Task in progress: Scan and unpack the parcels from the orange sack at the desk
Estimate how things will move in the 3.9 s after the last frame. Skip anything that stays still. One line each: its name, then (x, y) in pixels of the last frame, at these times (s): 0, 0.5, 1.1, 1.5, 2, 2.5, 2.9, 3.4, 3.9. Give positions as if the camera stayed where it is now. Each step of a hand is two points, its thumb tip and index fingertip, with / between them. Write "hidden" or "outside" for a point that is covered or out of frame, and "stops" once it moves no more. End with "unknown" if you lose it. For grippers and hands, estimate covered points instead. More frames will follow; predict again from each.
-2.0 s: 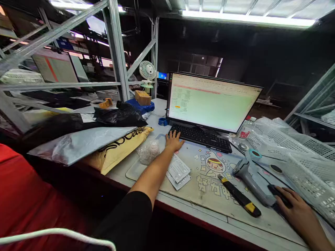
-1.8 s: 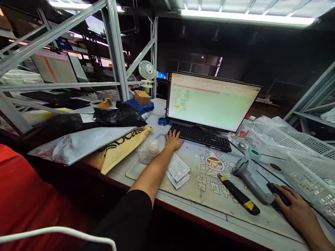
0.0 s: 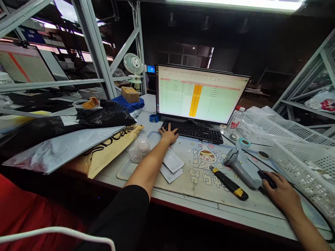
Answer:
grey barcode scanner: (241, 167) (241, 167) (237, 164) (226, 155) (215, 155) (229, 152) (233, 159) stops
black computer mouse: (267, 179) (270, 179) (280, 188) stops
white printed label slip: (173, 160) (173, 160) (186, 167) (194, 174) (194, 175) (178, 172) (175, 170) (179, 171) (166, 173)
white printed label slip: (171, 174) (171, 174) (164, 162) (167, 164) (167, 164) (160, 160) (159, 161) (160, 176) (161, 194)
left hand: (178, 134)/(177, 129) (181, 135)/(179, 129) (189, 193)/(188, 174) (206, 206)/(198, 187) (206, 206)/(199, 186) (182, 198)/(181, 171) (177, 185)/(174, 166) (174, 195)/(171, 169) (140, 188)/(158, 186)
right hand: (264, 179)/(264, 171) (264, 177)/(264, 170) (238, 174)/(243, 163) (227, 166)/(232, 167) (218, 164)/(220, 164) (227, 154)/(231, 153) (198, 140)/(206, 134) (194, 138)/(200, 132) (161, 220)/(159, 186)

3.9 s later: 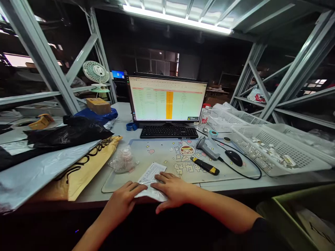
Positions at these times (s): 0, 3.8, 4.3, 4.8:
light grey poly mailer: (44, 171) (44, 171) outside (97, 166)

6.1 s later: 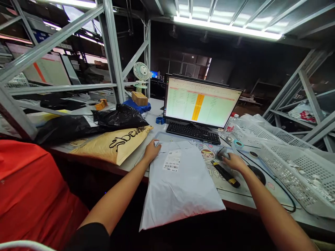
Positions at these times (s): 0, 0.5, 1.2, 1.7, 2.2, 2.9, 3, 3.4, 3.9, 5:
grey barcode scanner: (223, 153) (227, 145) (231, 159) stops
black and yellow utility knife: (226, 174) (226, 174) (222, 172) (219, 170) (220, 169) (221, 170) (221, 170) (224, 167) (223, 166) (203, 151)
light grey poly mailer: (179, 181) (177, 184) (179, 183) (180, 169) (180, 166) (180, 160) (180, 160) (178, 161) (176, 157) (176, 162)
left hand: (159, 145)/(158, 142) (160, 145)/(158, 142) (159, 144)/(159, 142) (156, 136)/(156, 136) unknown
right hand: (223, 158)/(226, 159) (219, 146)/(221, 143) (203, 138)/(205, 132) (219, 171)/(221, 165) (221, 172)/(224, 166) (221, 172)/(224, 166) (221, 172)/(225, 167) (226, 172)/(227, 164) (226, 173)/(226, 164) (208, 155)/(204, 148)

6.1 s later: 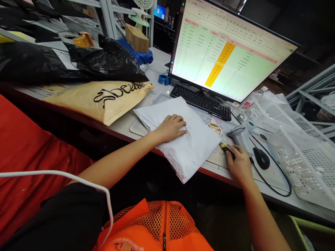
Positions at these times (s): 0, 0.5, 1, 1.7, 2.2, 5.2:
black and yellow utility knife: (227, 150) (238, 159) stops
light grey poly mailer: (181, 136) (175, 137) (173, 134) (172, 137) (194, 140) hidden
pale yellow and white pouch: hidden hidden (188, 135) (191, 140) (195, 144) (187, 131)
left hand: (186, 131)/(185, 125) (187, 125)/(183, 127) (187, 138)/(182, 142) (195, 142)/(183, 144) (201, 168)/(190, 163) (215, 133)/(212, 122)
right hand: (227, 151)/(225, 144) (188, 122)/(181, 116) (183, 131)/(185, 119) (185, 121)/(182, 118) (205, 105)/(202, 106) (284, 152)/(279, 149)

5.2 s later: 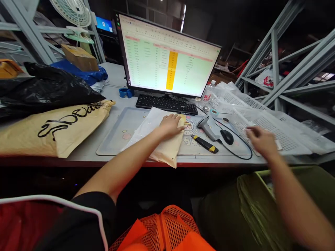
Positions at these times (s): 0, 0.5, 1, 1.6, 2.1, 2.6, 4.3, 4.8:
grey barcode scanner: (208, 128) (208, 128) (204, 125) (186, 124) (200, 122) (207, 125) stops
yellow mailer with black lettering: (58, 130) (58, 130) (58, 130) (58, 130) (58, 130) (58, 130) (58, 130) (68, 138)
pale yellow and white pouch: (160, 137) (148, 146) (149, 141) (148, 141) (154, 146) (134, 141) hidden hidden
left hand: (184, 130)/(180, 121) (176, 141)/(174, 132) (178, 145)/(176, 147) (179, 144)/(176, 146) (139, 163)/(139, 142) (117, 152)/(116, 139) unknown
right hand: (235, 128)/(232, 126) (171, 126)/(170, 124) (201, 130)/(206, 126) (184, 132)/(186, 129) (200, 128)/(203, 124) (175, 113)/(181, 107) unknown

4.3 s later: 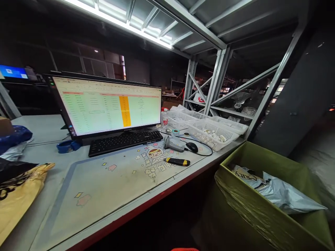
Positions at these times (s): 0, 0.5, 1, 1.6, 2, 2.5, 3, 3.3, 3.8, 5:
grey barcode scanner: (174, 144) (174, 144) (172, 144) (170, 144) (175, 145) (175, 145) (175, 145) (171, 145) (161, 133) (178, 147)
yellow mailer with black lettering: (18, 202) (7, 225) outside (118, 212) (118, 216) (119, 205) (121, 183) (123, 188) (126, 187) (108, 206)
crumpled black plastic parcel: (13, 171) (13, 171) (13, 171) (13, 171) (32, 190) outside stops

